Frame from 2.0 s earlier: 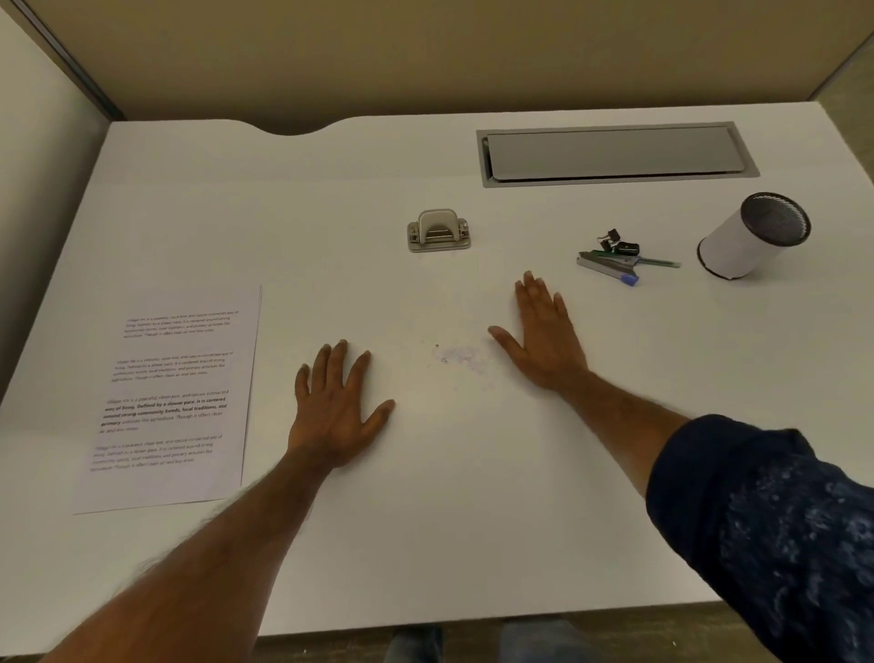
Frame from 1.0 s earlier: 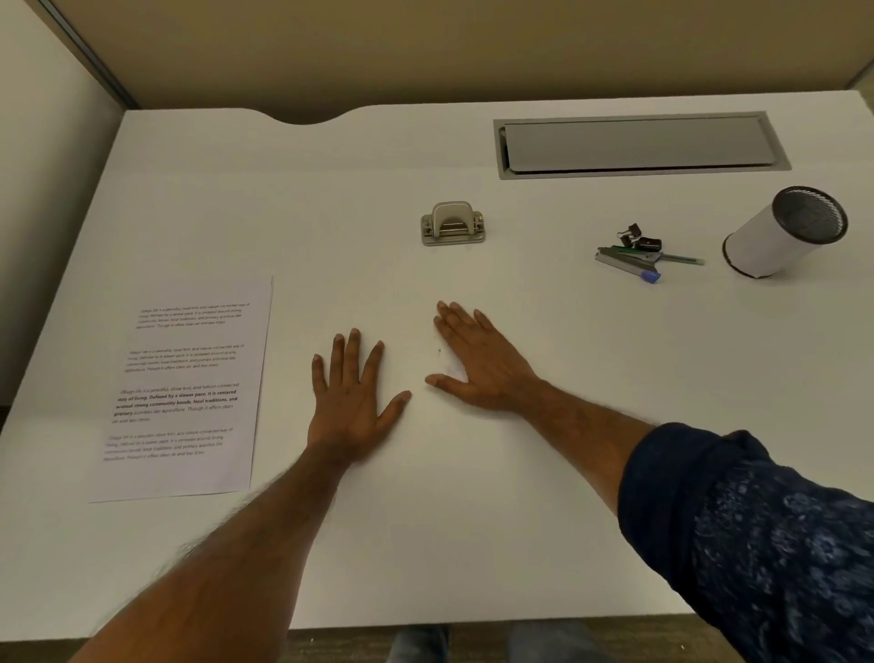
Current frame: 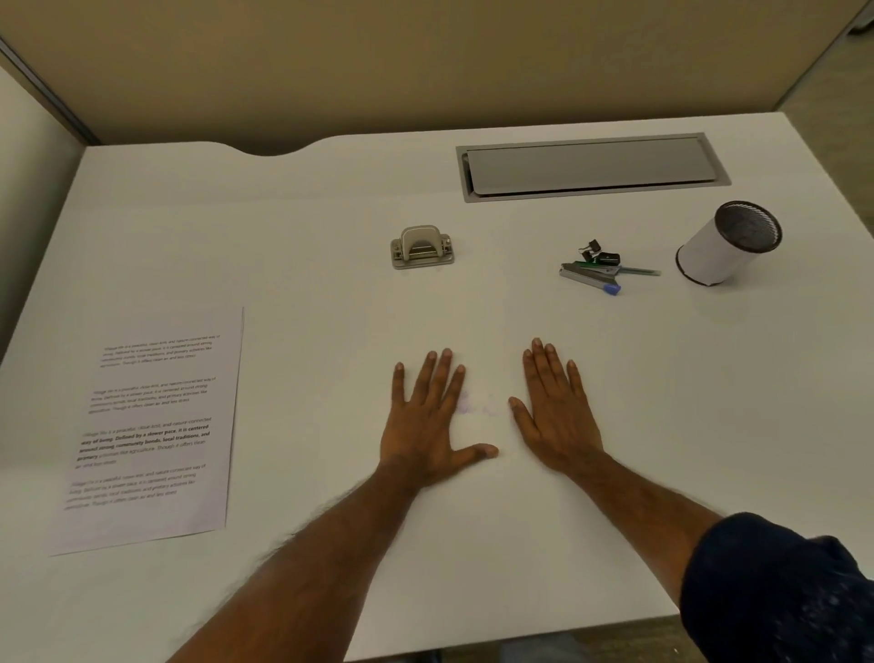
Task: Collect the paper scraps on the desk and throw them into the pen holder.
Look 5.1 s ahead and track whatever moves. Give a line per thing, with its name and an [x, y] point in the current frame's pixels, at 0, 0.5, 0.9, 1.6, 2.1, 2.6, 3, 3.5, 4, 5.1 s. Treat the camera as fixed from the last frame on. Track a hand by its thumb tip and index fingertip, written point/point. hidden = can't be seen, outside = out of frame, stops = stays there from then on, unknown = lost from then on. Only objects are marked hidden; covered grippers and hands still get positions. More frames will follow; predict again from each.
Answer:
small white paper scraps: [471, 405] [483, 411] [475, 410] [478, 416] [478, 416] [471, 419] hidden hidden hidden [574, 355]
left hand: [496, 445]/[458, 366] [460, 443]/[419, 364] [443, 442]/[410, 364] [473, 457]/[451, 373] [463, 457]/[443, 379] [428, 441]/[407, 382] [425, 437]/[406, 383] [427, 432]/[405, 386] [426, 425]/[407, 379] [560, 353]/[565, 340]
right hand: [518, 397]/[533, 351] [469, 434]/[499, 373] [481, 414]/[505, 357] [518, 425]/[540, 372] [495, 455]/[527, 395] [466, 442]/[482, 388] [487, 447]/[456, 420] [485, 433]/[468, 419] [486, 408]/[468, 404] [581, 355]/[580, 341]

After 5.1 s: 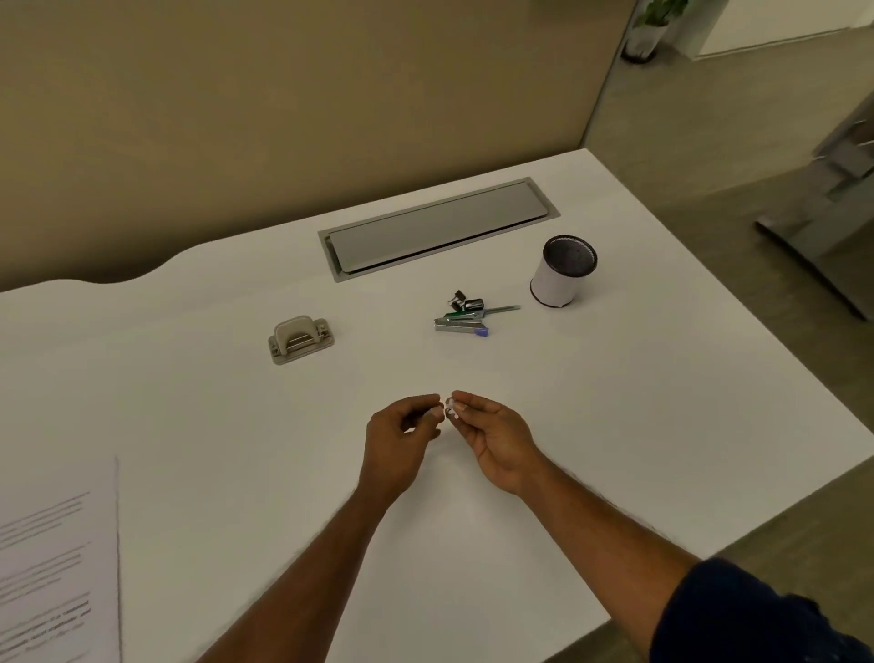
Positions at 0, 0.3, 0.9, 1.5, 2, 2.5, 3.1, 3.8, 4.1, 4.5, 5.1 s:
small white paper scraps: [451, 409] [515, 328] [575, 257] [567, 265] [567, 265] hidden hidden hidden hidden hidden hidden
left hand: [436, 412]/[438, 398] [471, 372]/[467, 359] [519, 367]/[496, 331] [519, 373]/[493, 338] [505, 376]/[477, 344] [468, 396]/[440, 360] [453, 411]/[423, 375] [488, 401]/[461, 365] [513, 401]/[487, 364] [545, 392]/[523, 354] [540, 392]/[520, 353]
right hand: [456, 407]/[452, 395] [520, 330]/[517, 319] [583, 243]/[580, 238] [580, 241]/[568, 240] [573, 245]/[567, 239] [582, 246]/[570, 242] [577, 247]/[575, 242] [597, 260]/[588, 242] [604, 313]/[595, 308] [577, 364]/[585, 340] [548, 377]/[553, 341]

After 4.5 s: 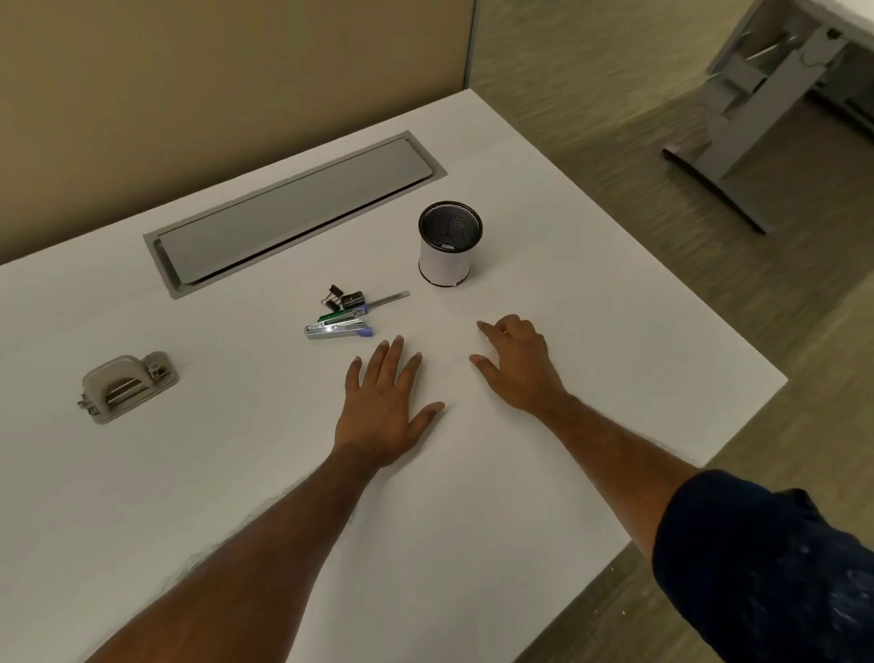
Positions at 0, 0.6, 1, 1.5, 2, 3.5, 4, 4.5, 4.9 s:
left hand: [438, 398]/[414, 353] [436, 397]/[412, 351] [435, 397]/[410, 353] [434, 398]/[409, 353] [434, 398]/[408, 355] [420, 403]/[398, 358] [416, 404]/[394, 363] [413, 406]/[391, 365] [407, 409]/[386, 368]
right hand: [476, 354]/[484, 323] [446, 375]/[448, 330] [461, 338]/[484, 297] [451, 373]/[452, 325] [466, 367]/[494, 325] [524, 334]/[483, 328] [485, 365]/[484, 345] [424, 423]/[444, 367] [470, 366]/[503, 328]

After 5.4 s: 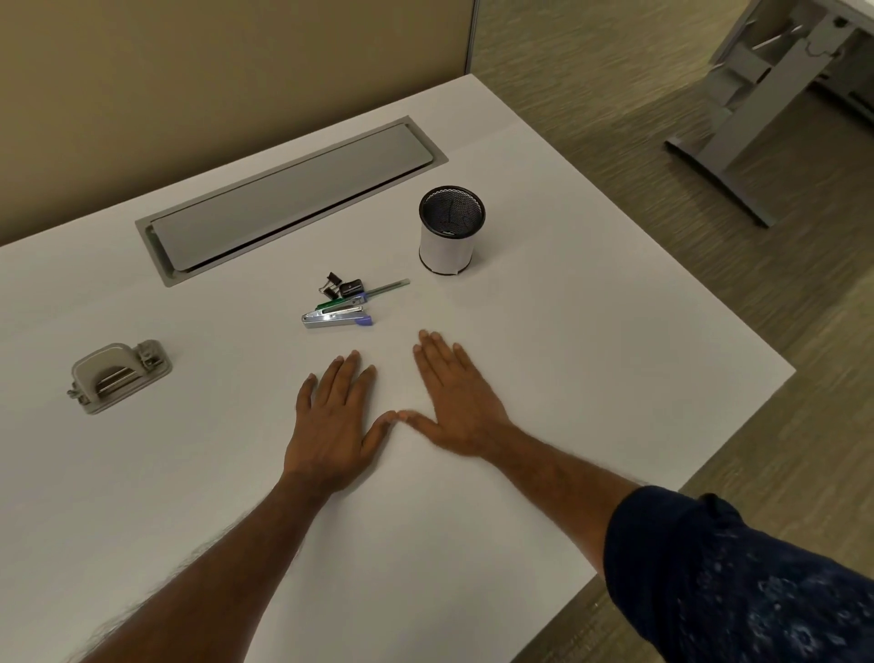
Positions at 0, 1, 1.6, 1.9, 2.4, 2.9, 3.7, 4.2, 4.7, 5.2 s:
left hand: [388, 410]/[368, 369] [273, 472]/[254, 426] [159, 573]/[144, 519] [172, 629]/[133, 560] [205, 643]/[146, 559] [247, 630]/[201, 541] [187, 639]/[142, 572] [192, 622]/[156, 561] [194, 612]/[159, 554] [195, 611]/[160, 553]
right hand: [403, 407]/[422, 347] [324, 509]/[344, 430] [372, 484]/[382, 424] [298, 552]/[332, 469] [247, 579]/[268, 483] [291, 591]/[317, 500] [251, 602]/[270, 521] [242, 588]/[242, 554] [233, 577]/[237, 565] [248, 556]/[249, 562]

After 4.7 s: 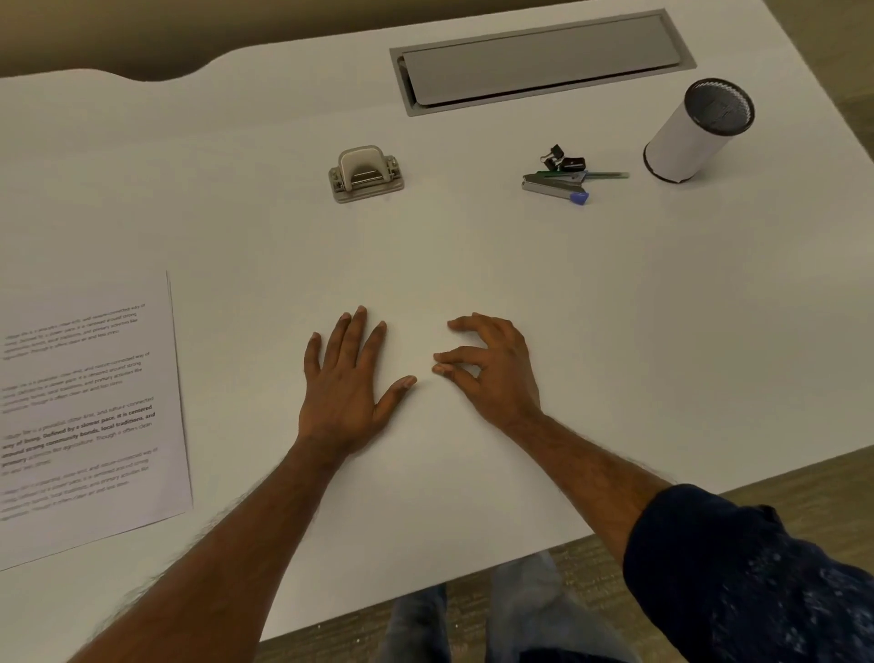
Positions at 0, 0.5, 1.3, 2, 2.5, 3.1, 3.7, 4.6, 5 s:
small white paper scraps: [436, 362] [433, 359] [565, 268] [716, 97] hidden hidden hidden hidden hidden
left hand: [407, 373]/[378, 325] [407, 373]/[378, 326] [512, 319]/[481, 269] [605, 264]/[573, 222] [594, 254]/[561, 216] [553, 259]/[515, 220] [422, 384]/[382, 336] [486, 407]/[459, 341] [436, 402]/[414, 341]
right hand: [438, 360]/[437, 356] [445, 354]/[443, 359] [577, 257]/[571, 259] [750, 78]/[745, 91] [749, 91]/[728, 92] [771, 97]/[740, 93] [548, 312]/[531, 298] [499, 404]/[534, 351] [485, 403]/[511, 350]

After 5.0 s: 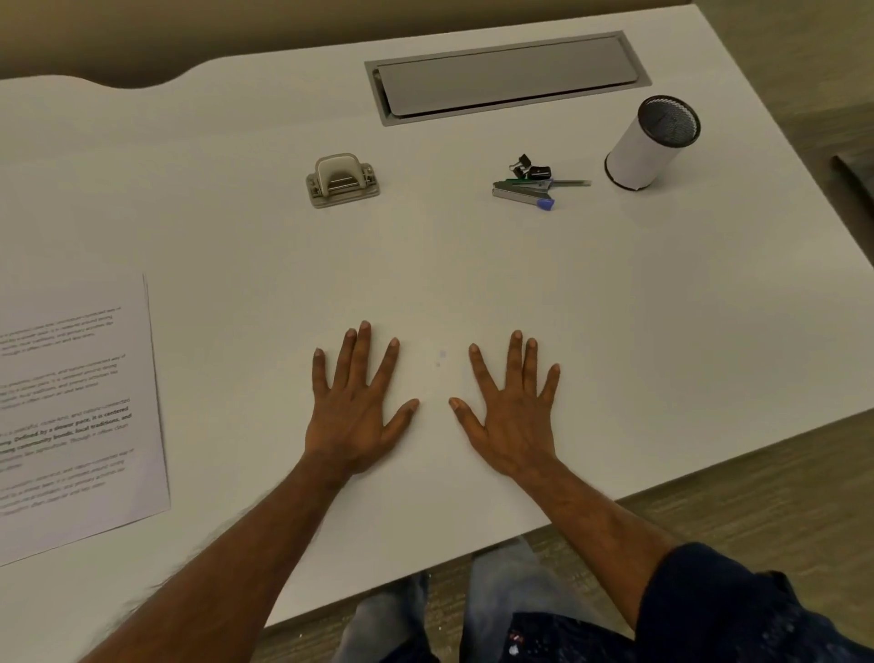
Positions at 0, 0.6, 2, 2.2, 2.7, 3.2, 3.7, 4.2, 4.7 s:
tiny white paper scrap: [442, 354] hidden [441, 355] [442, 354] [481, 344] [488, 344] [512, 330] [609, 242] hidden
tiny white paper scrap: [438, 364] hidden hidden hidden [452, 352] [461, 346] [483, 337] [632, 214] hidden
left hand: [412, 397]/[389, 340] [450, 391]/[434, 334] [430, 359]/[432, 357] [431, 359]/[431, 357] [442, 359]/[436, 354] [442, 352]/[437, 360] [453, 348]/[451, 354] [562, 245]/[552, 256] [710, 95]/[693, 123]
right hand: [459, 397]/[483, 347] [482, 386]/[501, 338] [450, 354]/[446, 355] [452, 356]/[449, 358] [484, 347]/[481, 348] [489, 347]/[486, 348] [505, 336]/[503, 340] [578, 257]/[573, 259] [709, 104]/[697, 133]

